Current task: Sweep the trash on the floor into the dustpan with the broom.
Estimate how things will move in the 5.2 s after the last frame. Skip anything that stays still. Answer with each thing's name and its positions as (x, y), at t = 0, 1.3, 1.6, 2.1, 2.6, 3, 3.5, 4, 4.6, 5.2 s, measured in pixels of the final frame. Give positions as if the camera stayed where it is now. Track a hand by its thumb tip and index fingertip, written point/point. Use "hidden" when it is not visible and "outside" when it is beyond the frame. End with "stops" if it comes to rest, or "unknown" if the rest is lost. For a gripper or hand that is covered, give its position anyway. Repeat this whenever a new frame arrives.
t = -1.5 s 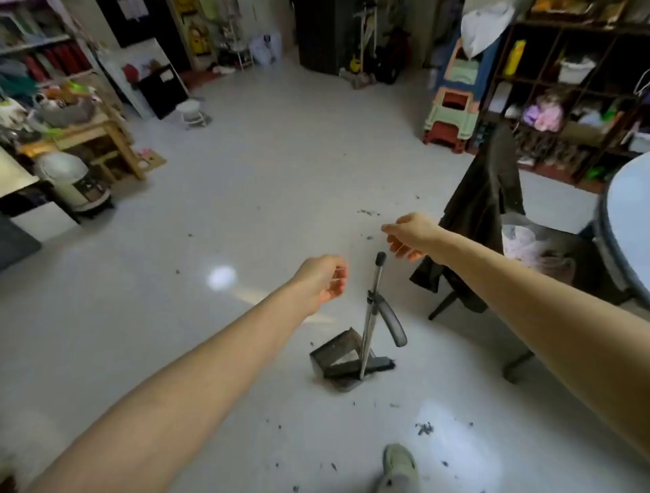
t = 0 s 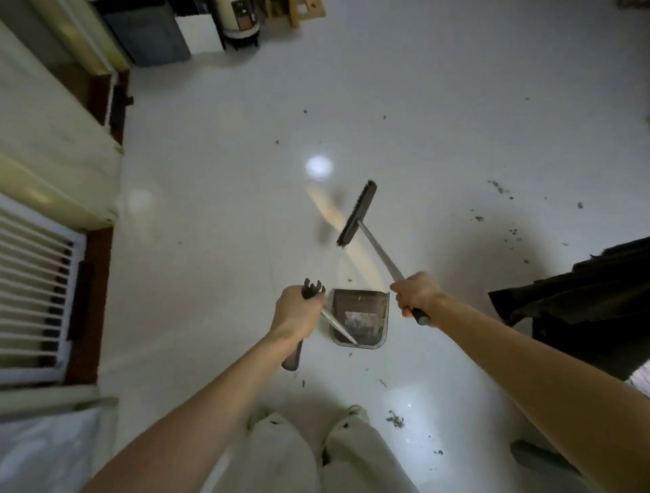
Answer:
broom with black head and metal handle: (357, 215) (5, 444) outside outside outside outside outside outside outside (124, 467)
gray long-handled dustpan: (360, 318) outside outside (8, 352) (52, 382) (40, 412) (27, 454) (56, 489) (69, 404) (79, 402)
left hand: (320, 296)/(320, 308) outside outside outside (17, 464)/(20, 457) outside outside outside outside (95, 447)/(92, 451)
right hand: (397, 292)/(398, 298) (72, 430)/(82, 426) (117, 415)/(130, 413) (115, 442)/(123, 439) (190, 455)/(190, 452) (226, 448)/(226, 439) outside (249, 485)/(250, 475) (203, 449)/(205, 447) (235, 430)/(235, 428)

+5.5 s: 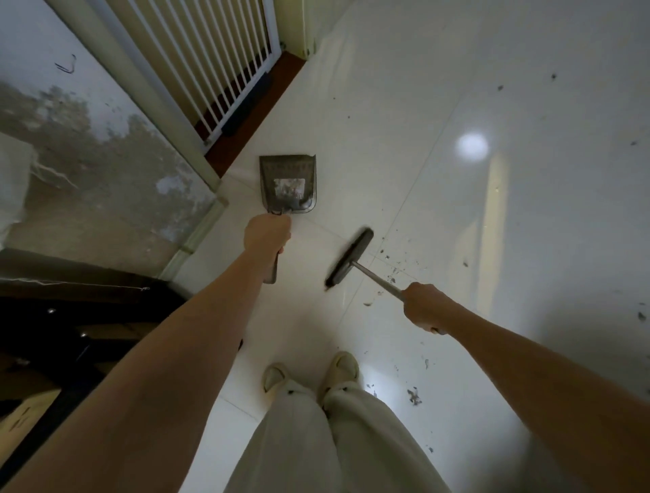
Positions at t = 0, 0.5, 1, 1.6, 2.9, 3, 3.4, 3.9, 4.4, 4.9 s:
broom with black head and metal handle: (349, 258) (253, 229) (276, 172) (234, 138) (353, 106) (365, 102) (282, 86) (318, 106) (212, 42) (208, 67)
gray long-handled dustpan: (288, 184) (258, 141) (232, 52) (259, 20) outside outside outside outside outside outside
left hand: (286, 221)/(286, 228) (264, 166)/(261, 164) (222, 42)/(218, 53) (238, 7)/(228, 31) outside outside outside outside outside outside
right hand: (413, 300)/(411, 300) (328, 259)/(327, 261) (334, 210)/(336, 211) (301, 159)/(298, 163) (410, 120)/(408, 128) (415, 116)/(413, 125) (352, 119)/(345, 127) (365, 137)/(365, 144) (245, 92)/(248, 102) (258, 89)/(259, 97)

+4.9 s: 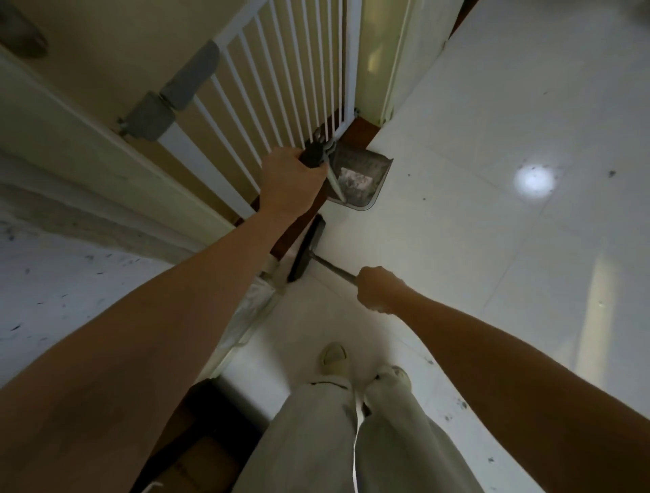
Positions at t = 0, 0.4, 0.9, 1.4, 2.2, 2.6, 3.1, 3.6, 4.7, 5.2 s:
broom with black head and metal handle: (307, 249) (306, 257) (332, 250) (411, 288) (362, 227) (396, 162) (401, 126) (468, 134) (415, 48) (469, 80)
gray long-handled dustpan: (359, 178) (369, 191) (397, 179) (437, 215) (453, 157) (458, 77) (489, 45) (569, 26) outside outside
left hand: (324, 160)/(308, 180) (328, 172)/(314, 192) (359, 163)/(343, 184) (419, 208)/(407, 225) (411, 151)/(404, 153) (422, 89)/(418, 83) (440, 48)/(439, 53) (515, 22)/(510, 25) outside outside
right hand: (367, 288)/(363, 285) (378, 316)/(371, 313) (408, 314)/(398, 304) (485, 358)/(473, 349) (436, 283)/(424, 276) (456, 206)/(448, 207) (468, 172)/(459, 175) (534, 179)/(524, 184) (450, 95)/(444, 103) (494, 139)/(487, 144)

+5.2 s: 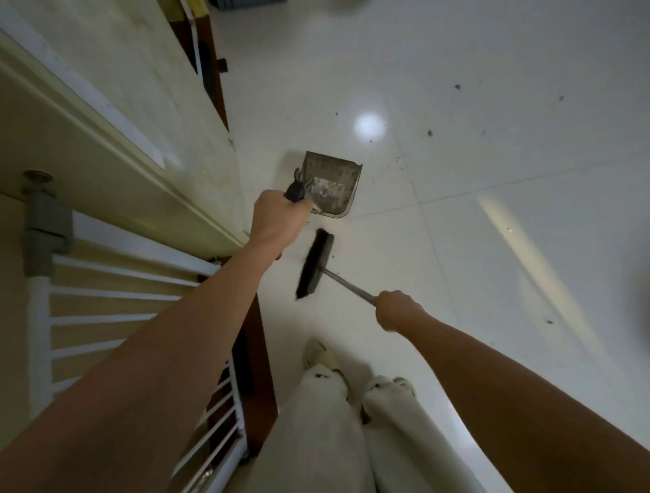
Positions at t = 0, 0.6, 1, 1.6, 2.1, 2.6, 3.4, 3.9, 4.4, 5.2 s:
broom with black head and metal handle: (315, 263) (452, 314) (479, 342) (522, 363) (539, 331) (313, 211) (309, 141) (332, 157) (470, 159) (317, 476)
gray long-handled dustpan: (331, 184) (533, 236) (608, 294) outside (625, 256) (428, 102) (307, 37) (365, 48) (429, 59) (332, 268)
left hand: (307, 204)/(301, 215) (484, 243)/(480, 259) (543, 285)/(541, 301) (600, 289)/(599, 307) (543, 225)/(538, 238) (356, 118)/(353, 128) (275, 52)/(269, 58) (328, 64)/(325, 76) (380, 67)/(382, 84) (279, 371)/(290, 390)
right hand: (387, 309)/(382, 305) (536, 389)/(526, 382) (564, 418)/(549, 410) (624, 443)/(602, 429) (621, 396)/(600, 386) (399, 246)/(393, 243) (376, 170)/(376, 175) (410, 175)/(404, 180) (532, 178)/(523, 180) (373, 392)/(371, 391)

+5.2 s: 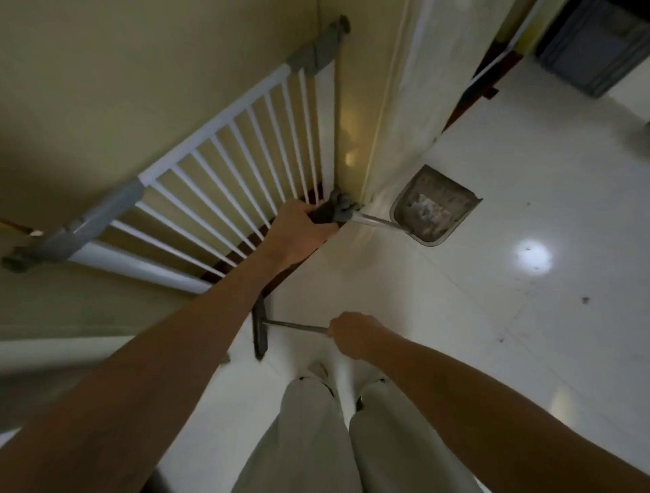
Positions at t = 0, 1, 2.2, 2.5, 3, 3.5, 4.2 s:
broom with black head and metal handle: (260, 323) (344, 240) (508, 159) (467, 153) (528, 159) (514, 118) (573, 113)
gray long-handled dustpan: (434, 206) (435, 200) (525, 207) (524, 184) (516, 147) (542, 131) (601, 117)
left hand: (333, 226)/(330, 234) (365, 210)/(359, 217) (519, 188)/(496, 184) (518, 162)/(502, 167) (504, 135)/(489, 133) (528, 113)/(519, 114) (606, 76)/(598, 79)
right hand: (342, 332)/(338, 334) (404, 295)/(400, 294) (573, 217)/(561, 226) (527, 194)/(519, 203) (583, 192)/(576, 200) (573, 163)/(560, 172) (633, 165)/(620, 175)

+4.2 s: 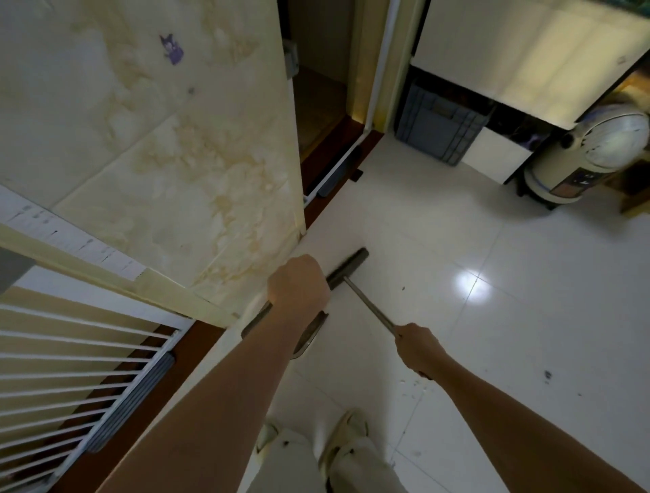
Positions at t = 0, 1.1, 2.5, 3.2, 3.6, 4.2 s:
broom with black head and metal handle: (342, 272) (366, 219) (422, 219) (419, 248) (330, 219) (371, 169)
gray long-handled dustpan: (311, 331) (329, 271) (346, 180) (379, 164) (380, 150) (353, 93)
left hand: (309, 281)/(307, 279) (313, 232)/(308, 225) (347, 141)/(345, 140) (352, 154)/(353, 148) (346, 152)/(350, 146) (331, 89)/(335, 85)
right hand: (402, 337)/(399, 341) (429, 282)/(424, 281) (456, 256)/(455, 260) (472, 290)/(468, 291) (405, 268)/(392, 269) (423, 208)/(419, 214)

